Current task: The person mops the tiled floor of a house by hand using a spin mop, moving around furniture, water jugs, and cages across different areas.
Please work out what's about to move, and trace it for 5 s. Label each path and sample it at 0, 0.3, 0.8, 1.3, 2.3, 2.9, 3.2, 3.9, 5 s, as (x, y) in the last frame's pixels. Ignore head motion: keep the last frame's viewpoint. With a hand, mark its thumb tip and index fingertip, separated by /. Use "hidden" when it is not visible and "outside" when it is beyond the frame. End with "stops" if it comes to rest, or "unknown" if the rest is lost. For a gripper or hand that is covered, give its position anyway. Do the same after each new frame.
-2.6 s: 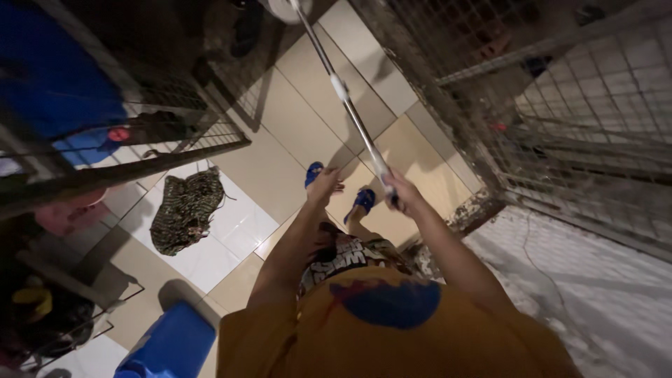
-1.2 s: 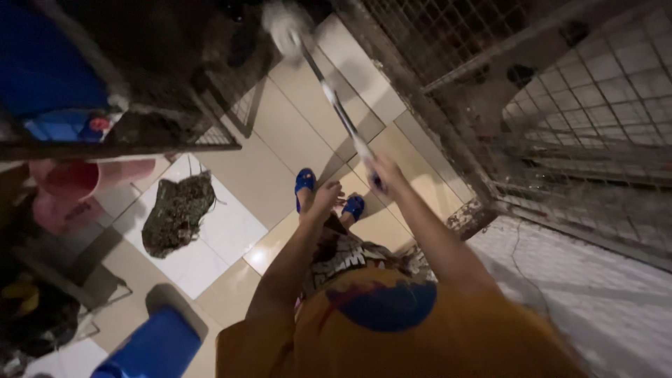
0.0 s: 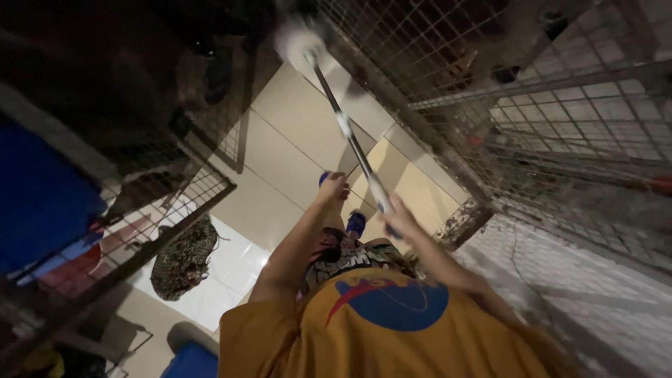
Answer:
spin mop with metal handle: (342, 122) (364, 152) (297, 71) (330, 162) (414, 222) (328, 112) (379, 182) (312, 116) (275, 67)
left hand: (346, 175)/(348, 172) (342, 181)/(344, 177) (302, 174)/(304, 173) (351, 183)/(356, 191) (369, 241)/(368, 243) (329, 163)/(335, 171) (378, 214)/(374, 221) (328, 165)/(325, 159) (284, 165)/(288, 164)
right hand: (380, 219)/(386, 195) (377, 219)/(376, 215) (347, 138)/(347, 132) (373, 242)/(371, 221) (386, 250)/(389, 247) (366, 181)/(360, 183) (357, 266)/(362, 255) (324, 191)/(323, 192) (340, 138)/(331, 146)

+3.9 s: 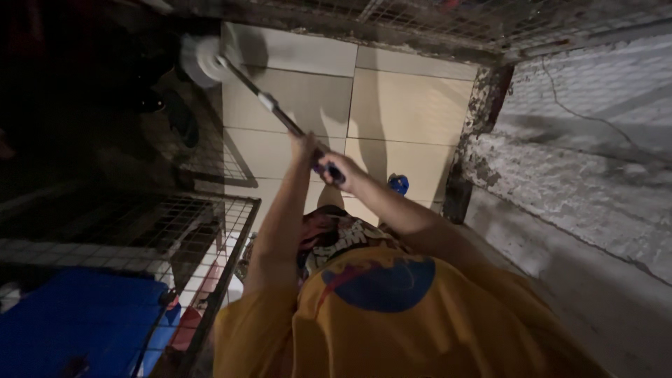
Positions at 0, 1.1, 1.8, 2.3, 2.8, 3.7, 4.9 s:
spin mop with metal handle: (269, 103) (197, 86) (273, 139) (389, 253) (382, 239) (425, 314) (434, 318)
left hand: (314, 136)/(309, 132) (276, 162)/(280, 159) (332, 130)/(334, 124) (392, 215)/(394, 204) (420, 220)/(416, 214) (480, 232)/(475, 227) (483, 232)/(482, 233)
right hand: (323, 163)/(324, 164) (299, 108)/(297, 121) (369, 134)/(343, 117) (429, 207)/(410, 209) (416, 193)/(406, 192) (427, 286)/(431, 278) (433, 290)/(428, 286)

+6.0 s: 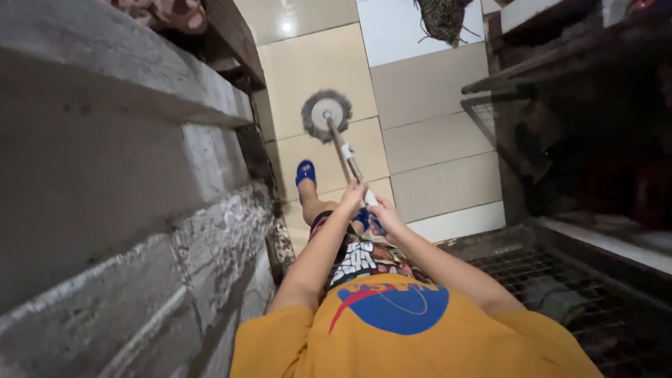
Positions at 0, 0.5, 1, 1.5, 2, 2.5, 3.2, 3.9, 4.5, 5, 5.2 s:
spin mop with metal handle: (348, 152) (316, 4) (386, 104) (385, 19) outside outside outside outside outside outside outside
left hand: (367, 179)/(366, 179) (302, 132)/(297, 126) (348, 134)/(345, 125) (350, 84)/(352, 82) outside/(321, 0) outside outside outside outside outside outside
right hand: (369, 207)/(367, 199) (328, 53)/(329, 54) (398, 173)/(395, 175) (389, 83)/(386, 84) outside (394, 15)/(393, 18) outside outside outside outside outside

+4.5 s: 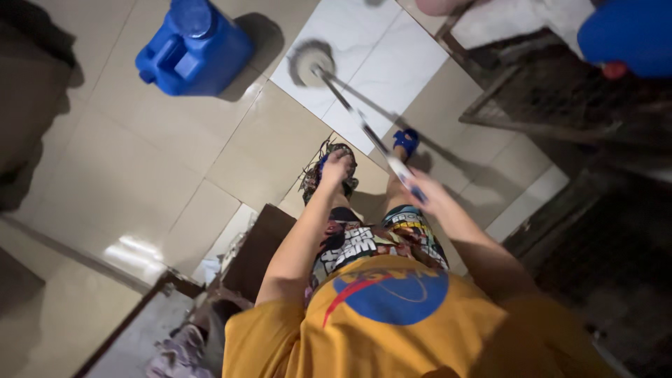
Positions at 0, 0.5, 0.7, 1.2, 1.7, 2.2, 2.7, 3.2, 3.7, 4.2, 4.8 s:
spin mop with metal handle: (357, 118) (359, 90) (365, 43) (450, 141) (337, 113) (423, 162) (540, 199) (610, 206) (551, 217) (602, 219) (648, 197)
left hand: (349, 155)/(346, 149) (337, 168)/(337, 162) (330, 171)/(327, 164) (389, 186)/(384, 177) (356, 159)/(358, 160) (429, 218)/(424, 220) (449, 251)/(451, 247) (495, 231)/(489, 229) (526, 231)/(510, 234) (571, 245)/(564, 246) (600, 225)/(591, 227)
right hand: (409, 184)/(406, 169) (378, 156)/(374, 159) (380, 107)/(384, 104) (417, 188)/(423, 186) (362, 177)/(362, 169) (422, 235)/(423, 230) (522, 252)/(521, 246) (544, 273)/(543, 266) (536, 262)/(534, 259) (586, 283)/(582, 270) (629, 269)/(624, 254)

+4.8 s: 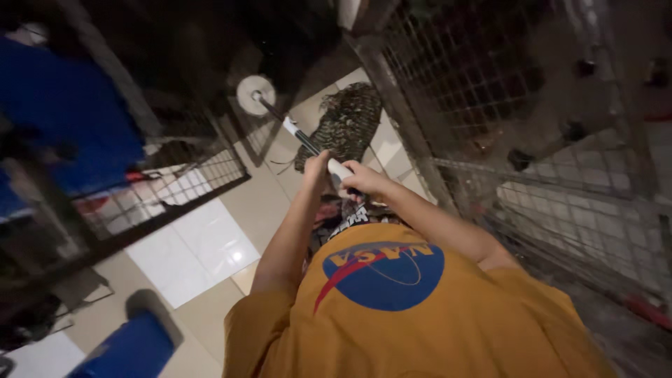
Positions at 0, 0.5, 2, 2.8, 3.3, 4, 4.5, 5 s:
spin mop with metal handle: (291, 126) (278, 128) (306, 190) (322, 93) (326, 213) (300, 277) (243, 342) outside
left hand: (329, 153)/(331, 158) (310, 151)/(315, 158) (331, 192)/(341, 201) (349, 175)/(349, 172) (347, 192)/(351, 193) (315, 274)/(325, 258) (310, 342)/(311, 334) (250, 372)/(253, 364)
right hand: (342, 185)/(338, 171) (314, 181)/(314, 170) (336, 205)/(339, 211) (386, 145)/(375, 124) (373, 200)/(366, 199) (344, 256)/(336, 251) (273, 308)/(276, 304) (214, 355)/(214, 350)

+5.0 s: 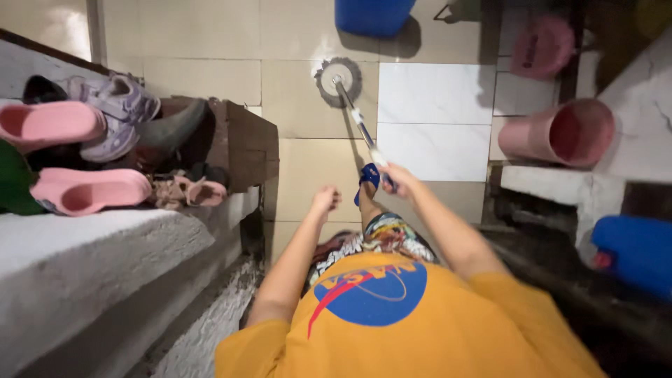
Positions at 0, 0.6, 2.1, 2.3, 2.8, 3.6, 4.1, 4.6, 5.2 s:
spin mop with metal handle: (356, 117) outside outside outside outside outside outside outside outside
left hand: (336, 186)/(340, 191) (289, 73)/(294, 76) outside outside outside outside outside outside outside
right hand: (379, 169)/(382, 170) (316, 16)/(319, 21) outside outside outside outside outside outside outside

